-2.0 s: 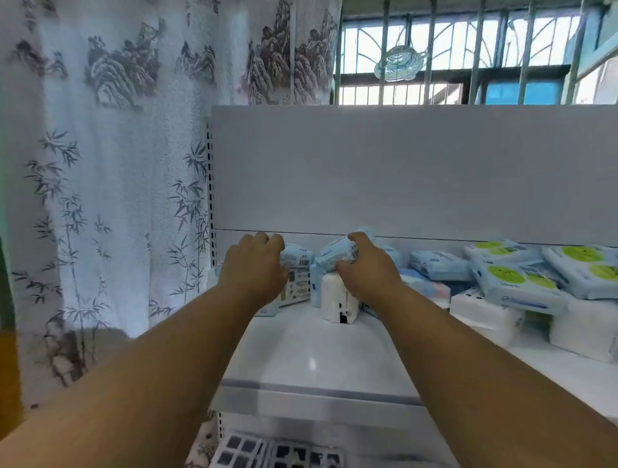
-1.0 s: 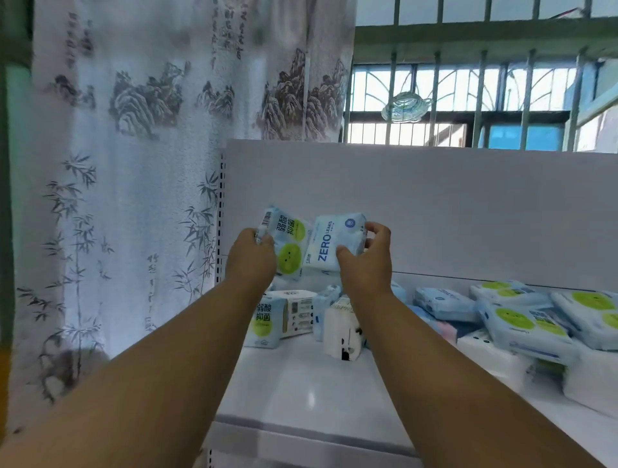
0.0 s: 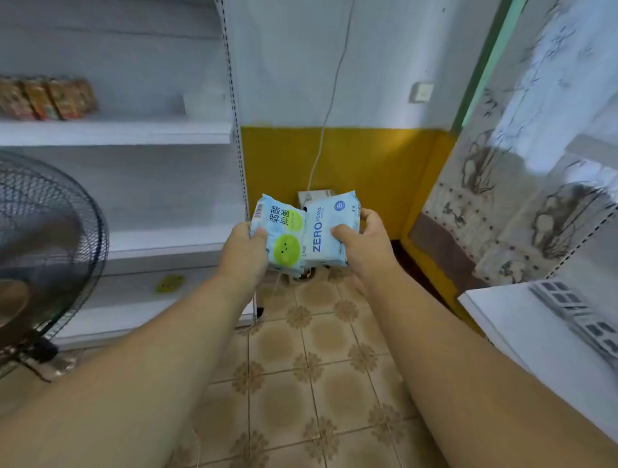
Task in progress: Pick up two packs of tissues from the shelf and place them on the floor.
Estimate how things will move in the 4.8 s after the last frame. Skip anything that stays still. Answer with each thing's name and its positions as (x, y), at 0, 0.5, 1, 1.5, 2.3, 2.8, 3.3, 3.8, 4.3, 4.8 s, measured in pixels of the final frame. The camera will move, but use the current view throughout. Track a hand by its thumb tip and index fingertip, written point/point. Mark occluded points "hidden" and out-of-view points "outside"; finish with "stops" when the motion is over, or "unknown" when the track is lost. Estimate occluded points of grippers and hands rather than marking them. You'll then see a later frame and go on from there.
blue tissue pack with green circles: (280, 234) (266, 309) (267, 375) (264, 383) hidden hidden hidden hidden hidden hidden
blue ZERO tissue pack: (330, 230) (296, 306) (293, 372) (284, 381) stops
left hand: (257, 225)/(265, 226) (271, 307)/(262, 309) (262, 376)/(263, 375) (260, 384)/(252, 383) (274, 342)/(275, 335) (397, 271)/(404, 266) outside outside outside outside
right hand: (332, 230)/(348, 212) (300, 305)/(304, 298) (297, 369)/(303, 363) (287, 381)/(290, 377) (291, 339)/(294, 325) (424, 288)/(445, 271) outside outside outside outside

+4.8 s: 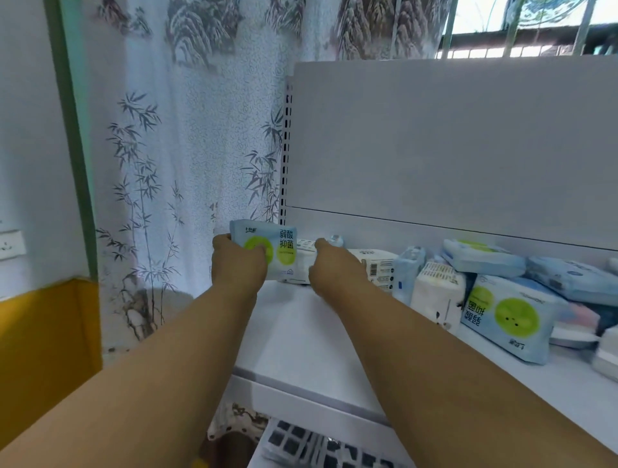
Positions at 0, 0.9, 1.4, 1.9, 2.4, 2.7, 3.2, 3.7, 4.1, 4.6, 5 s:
blue tissue pack with green circles: (265, 249) (134, 331) hidden hidden hidden outside outside outside outside hidden hidden
blue tissue pack with green circles: (330, 242) (177, 362) hidden hidden outside outside outside outside outside hidden hidden
left hand: (261, 246)/(240, 239) (144, 327)/(119, 316) unknown
right hand: (315, 272)/(313, 254) (183, 326)/(216, 301) unknown

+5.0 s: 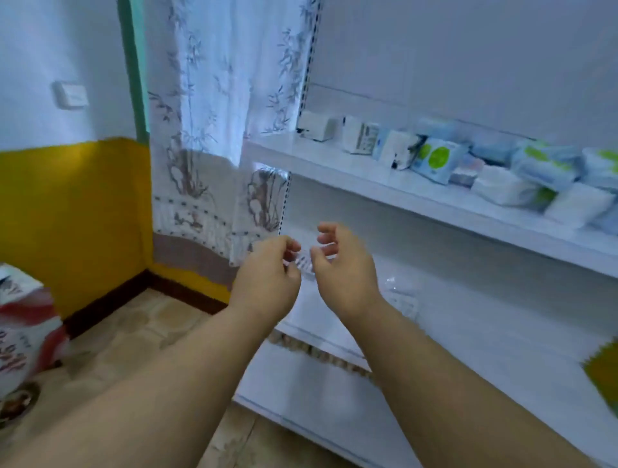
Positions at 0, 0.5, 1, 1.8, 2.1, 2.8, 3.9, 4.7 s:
blue tissue pack with green circles: (382, 143) (382, 143) (382, 143) (398, 119) (392, 96) (238, 148) outside outside
blue tissue pack with green circles: (442, 130) (442, 130) (442, 130) (423, 118) (422, 91) (278, 148) outside outside
left hand: (291, 259)/(300, 249) (336, 161)/(346, 151) (379, 122)/(381, 115) (393, 115)/(393, 111) (384, 86)/(383, 86) (231, 148)/(227, 139) outside outside
right hand: (315, 248)/(315, 229) (359, 157)/(366, 142) (406, 141)/(409, 133) (420, 126)/(424, 118) (422, 91)/(428, 94) (271, 141)/(298, 141) outside outside

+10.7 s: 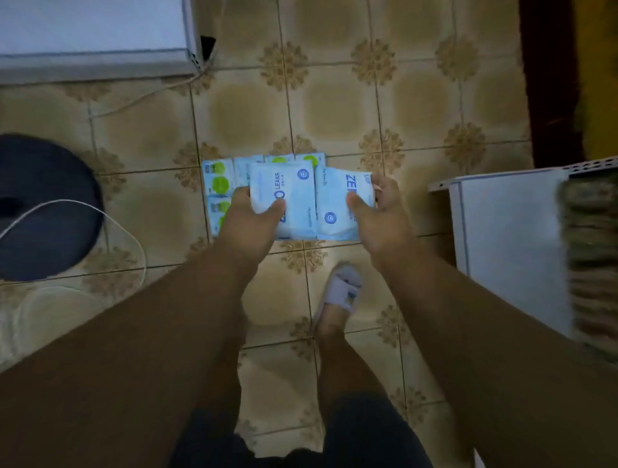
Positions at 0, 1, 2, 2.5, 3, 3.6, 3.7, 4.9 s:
blue ZERO tissue pack: (345, 203) (317, 208) stops
left hand: (279, 201)/(265, 199) (284, 216)/(272, 201) unknown
right hand: (348, 193)/(365, 180) (320, 208)/(328, 200) unknown

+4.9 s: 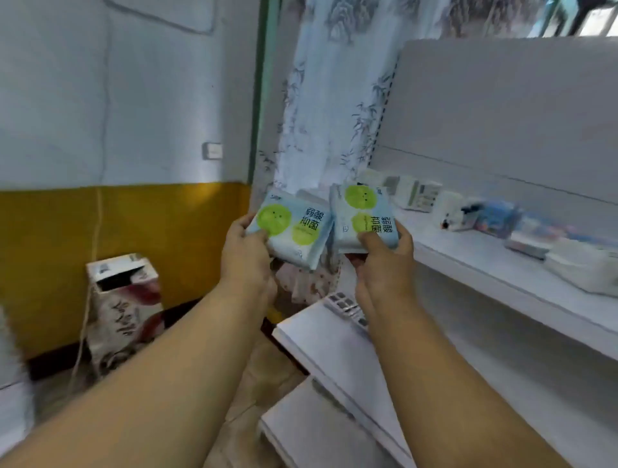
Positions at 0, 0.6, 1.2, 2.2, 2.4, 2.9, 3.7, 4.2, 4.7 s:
blue tissue pack with green circles: (291, 228) outside outside outside outside hidden hidden hidden hidden
blue tissue pack with green circles: (364, 218) (57, 353) outside outside outside hidden hidden hidden hidden
left hand: (268, 233)/(263, 212) outside outside outside outside/(59, 465) (155, 347)/(165, 335) outside outside outside
right hand: (357, 234)/(382, 217) (54, 360)/(75, 345) outside outside outside/(79, 451) (175, 353)/(192, 325) outside outside outside

